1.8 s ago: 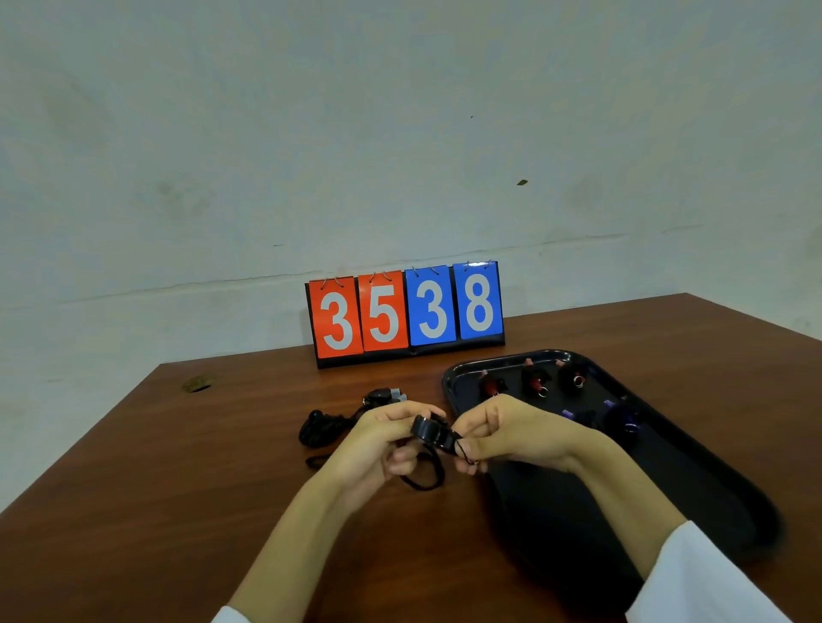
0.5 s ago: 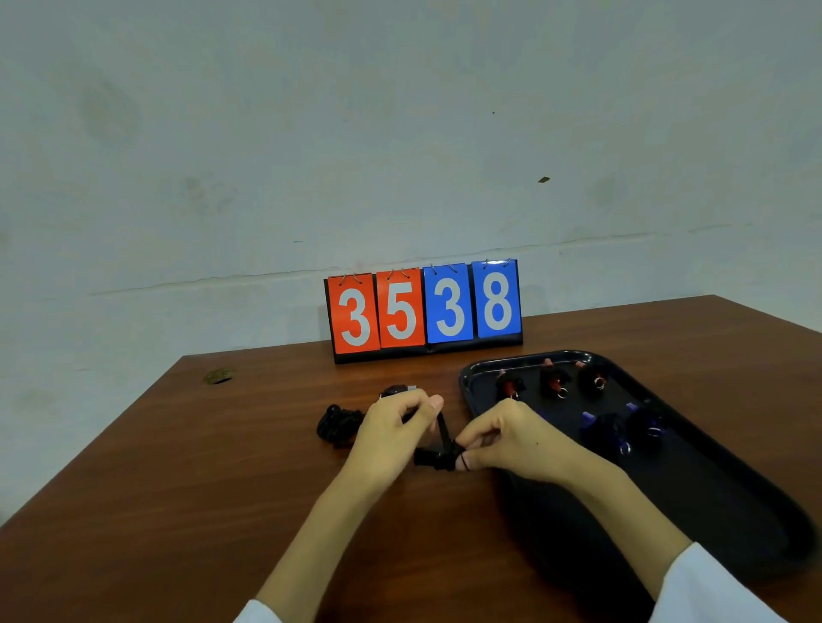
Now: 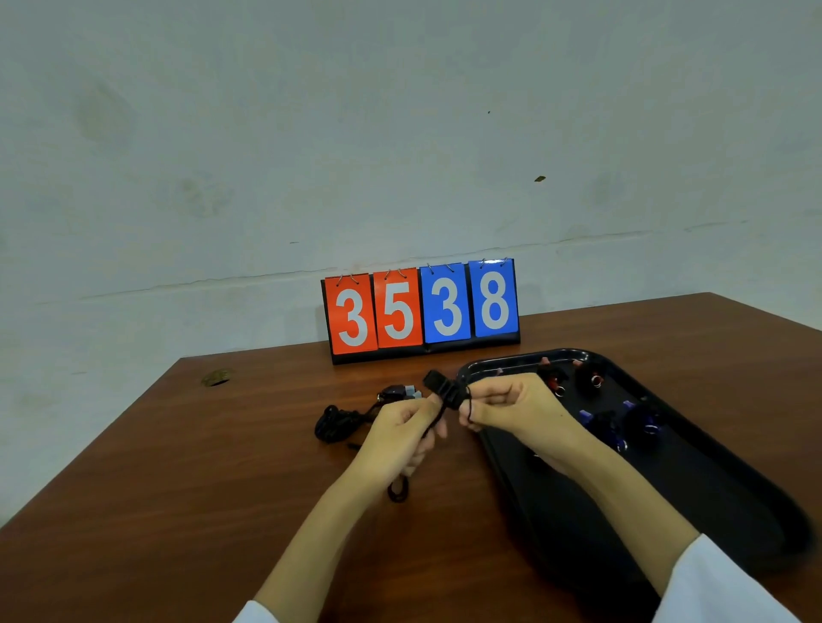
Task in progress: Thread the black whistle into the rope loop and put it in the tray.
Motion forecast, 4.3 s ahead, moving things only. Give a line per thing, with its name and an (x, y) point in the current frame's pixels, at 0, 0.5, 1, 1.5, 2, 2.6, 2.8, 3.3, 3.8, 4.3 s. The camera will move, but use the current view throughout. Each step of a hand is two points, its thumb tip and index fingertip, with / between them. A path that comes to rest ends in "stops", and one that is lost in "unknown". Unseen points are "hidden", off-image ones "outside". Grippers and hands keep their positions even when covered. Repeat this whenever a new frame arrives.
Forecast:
black whistle with black lanyard: (448, 390) (472, 381) (449, 442) (439, 418) (474, 377) (449, 430) (439, 458) (429, 447) (444, 400) (463, 397)
left hand: (440, 393)/(444, 435) (452, 404)/(456, 437) (452, 413)/(440, 431) (429, 389)/(427, 443) (459, 411)/(462, 437) (459, 421)/(454, 442) (459, 428)/(445, 443) (442, 409)/(436, 447) (432, 402)/(447, 435) (442, 414)/(446, 430)
right hand: (461, 410)/(453, 404) (482, 391)/(483, 378) (461, 445)/(450, 434) (454, 431)/(444, 427) (481, 385)/(479, 376) (457, 434)/(450, 424) (450, 457)/(453, 454) (440, 455)/(435, 454) (452, 412)/(448, 410) (471, 403)/(472, 401)

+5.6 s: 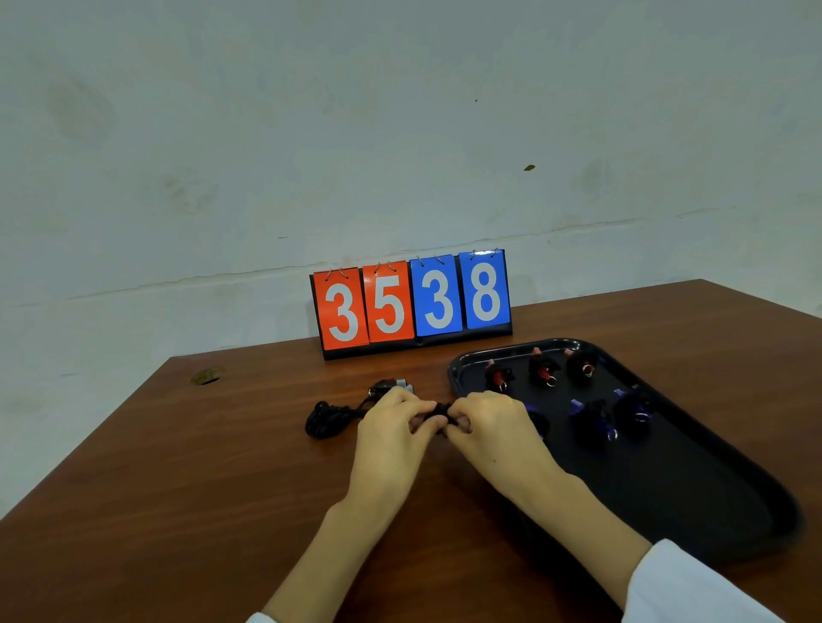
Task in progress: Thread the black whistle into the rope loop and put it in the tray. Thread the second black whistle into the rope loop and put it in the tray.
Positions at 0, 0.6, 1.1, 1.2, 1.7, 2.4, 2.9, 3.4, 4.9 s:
black whistle with black lanyard: (441, 414) (434, 423) (437, 424) (437, 425) (431, 410) (585, 502) (581, 514) stops
black whistle with gray tip and lanyard: (393, 396) (393, 396) (393, 396) (393, 396) (393, 396) (393, 396) (393, 396) (393, 398) (565, 105)
left hand: (441, 411)/(439, 390) (421, 408)/(428, 394) (432, 424)/(436, 417) (430, 416)/(433, 411) (419, 395)/(417, 383) (442, 406)/(451, 417) (363, 402)/(367, 388) (395, 401)/(389, 384) (358, 440)/(397, 440)
right hand: (445, 438)/(451, 434) (435, 420)/(436, 411) (437, 419)/(439, 415) (436, 421)/(437, 417) (442, 413)/(442, 409) (543, 498)/(562, 435) (516, 428)/(534, 400) (394, 401)/(401, 395) (576, 89)/(556, 122)

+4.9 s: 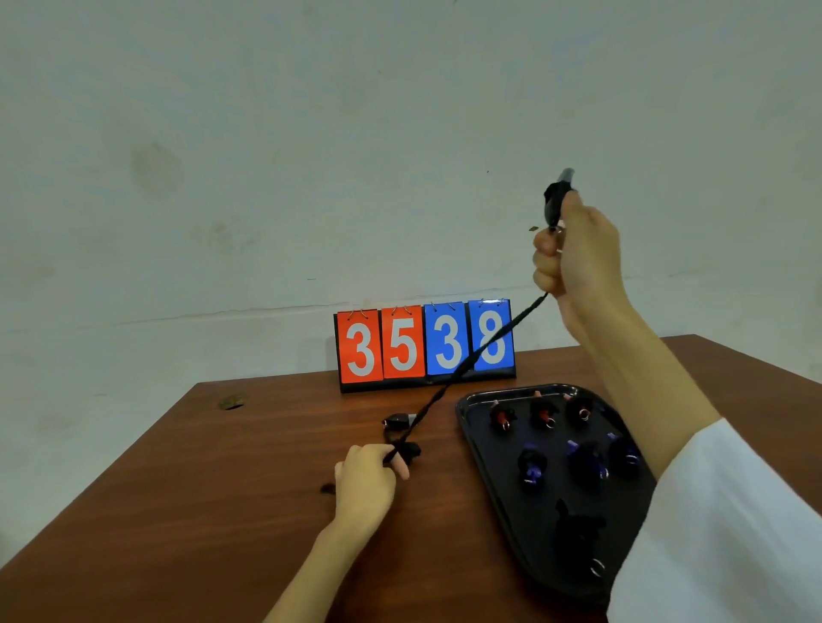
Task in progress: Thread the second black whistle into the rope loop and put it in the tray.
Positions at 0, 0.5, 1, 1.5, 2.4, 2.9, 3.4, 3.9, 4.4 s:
black whistle with gray tip and lanyard: (557, 199) (448, 331) (466, 399) (452, 465) (462, 429) (433, 458) (452, 407) (466, 418) (447, 462)
left hand: (374, 466)/(409, 468) (462, 384)/(478, 387) (455, 442)/(461, 452) (453, 436)/(462, 441) (464, 438)/(471, 442) (433, 424)/(425, 436) (442, 418)/(450, 452) (465, 437)/(462, 466) (449, 442)/(445, 453)
right hand: (563, 193)/(548, 216) (441, 335)/(451, 336) (479, 410)/(475, 386) (470, 465)/(463, 467) (468, 433)/(467, 424) (449, 460)/(446, 456) (466, 420)/(465, 411) (478, 425)/(477, 417) (459, 463)/(457, 459)

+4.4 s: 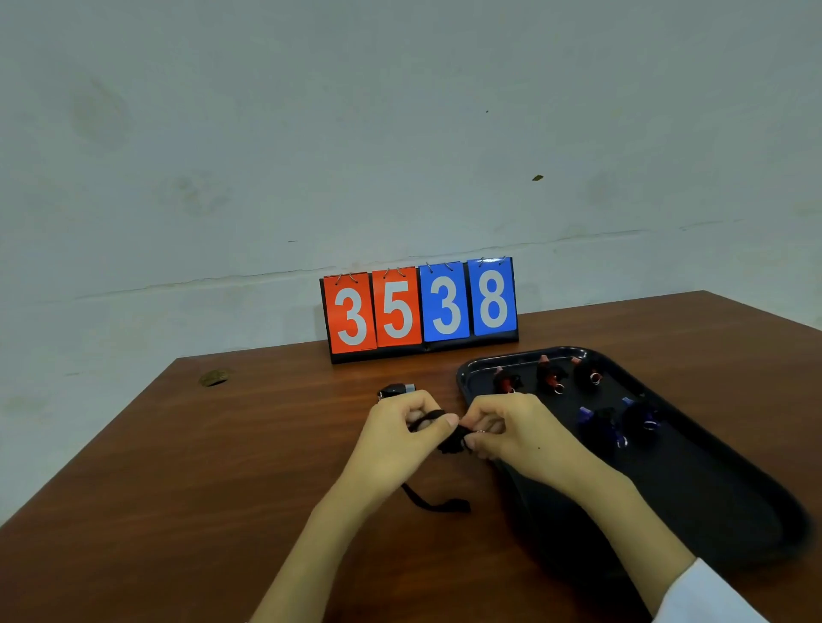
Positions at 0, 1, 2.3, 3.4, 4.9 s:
black whistle with gray tip and lanyard: (452, 438) (474, 368) (426, 430) (455, 409) (443, 422)
left hand: (454, 416)/(449, 428) (441, 390)/(455, 421) (441, 394)/(435, 430) (440, 408)/(444, 398) (428, 409)/(432, 400)
right hand: (465, 438)/(464, 434) (488, 383)/(487, 371) (444, 438)/(436, 434) (460, 414)/(461, 400) (450, 433)/(448, 415)

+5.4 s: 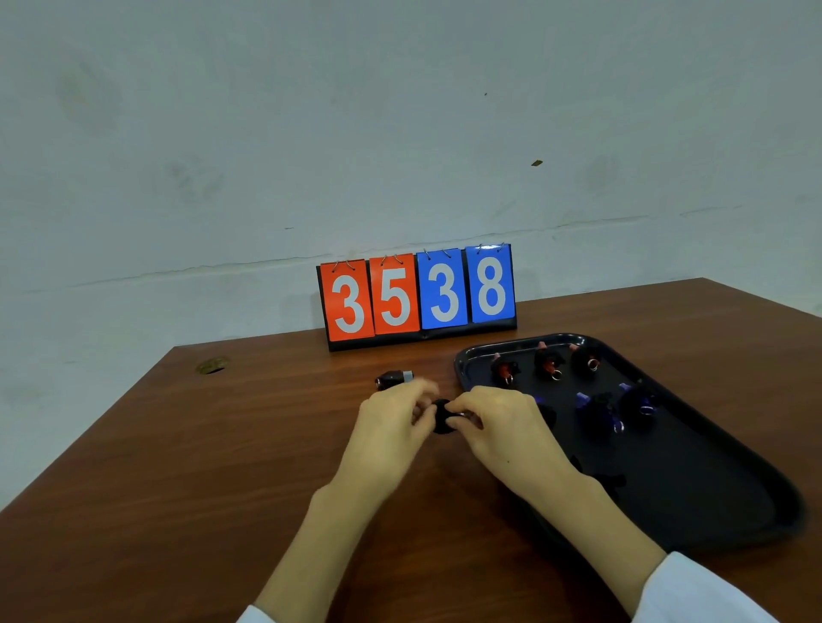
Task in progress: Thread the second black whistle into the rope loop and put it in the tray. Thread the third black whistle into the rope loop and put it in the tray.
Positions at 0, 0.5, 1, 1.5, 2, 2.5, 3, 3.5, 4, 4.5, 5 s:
black whistle with gray tip and lanyard: (442, 416) (431, 412) (442, 414) (434, 422) (434, 421) (431, 417) (553, 419) (678, 479) (667, 484) stops
left hand: (437, 403)/(442, 372) (415, 399)/(394, 364) (427, 405)/(439, 392) (425, 398)/(431, 406) (431, 397)/(439, 400) (426, 390)/(434, 397) (455, 387)/(460, 381) (452, 410)/(457, 403) (368, 399)/(371, 385) (354, 402)/(361, 390) (414, 394)/(408, 380)
right hand: (447, 421)/(440, 408) (442, 408)/(438, 388) (446, 414)/(444, 398) (440, 420)/(436, 407) (444, 414)/(443, 403) (443, 405)/(437, 395) (535, 424)/(536, 382) (643, 477)/(664, 432) (447, 388)/(453, 376) (392, 374)/(406, 376) (412, 362)/(418, 364)

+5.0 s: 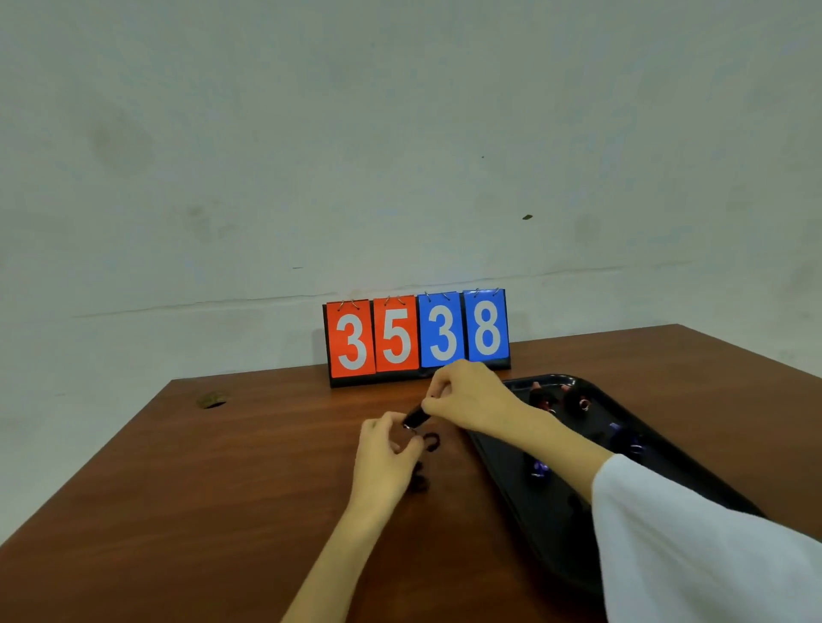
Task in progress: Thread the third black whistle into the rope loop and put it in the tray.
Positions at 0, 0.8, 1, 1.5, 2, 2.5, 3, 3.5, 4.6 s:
black whistle with gray tip and lanyard: (417, 416) (502, 310) (517, 240) (576, 162) (434, 332) (519, 302) (504, 333) (484, 400) (483, 417)
left hand: (421, 430)/(416, 417) (464, 458)/(473, 455) (434, 434)/(444, 432) (415, 465)/(425, 450) (436, 388)/(464, 396) (427, 432)/(434, 399) (447, 404)/(454, 422) (460, 422)/(471, 415) (480, 443)/(484, 462)
right hand: (421, 399)/(426, 401) (494, 308)/(492, 303) (509, 243)/(508, 241) (579, 160)/(566, 167) (435, 339)/(427, 336) (513, 311)/(498, 312) (489, 345)/(480, 340) (495, 412)/(487, 394) (493, 426)/(493, 414)

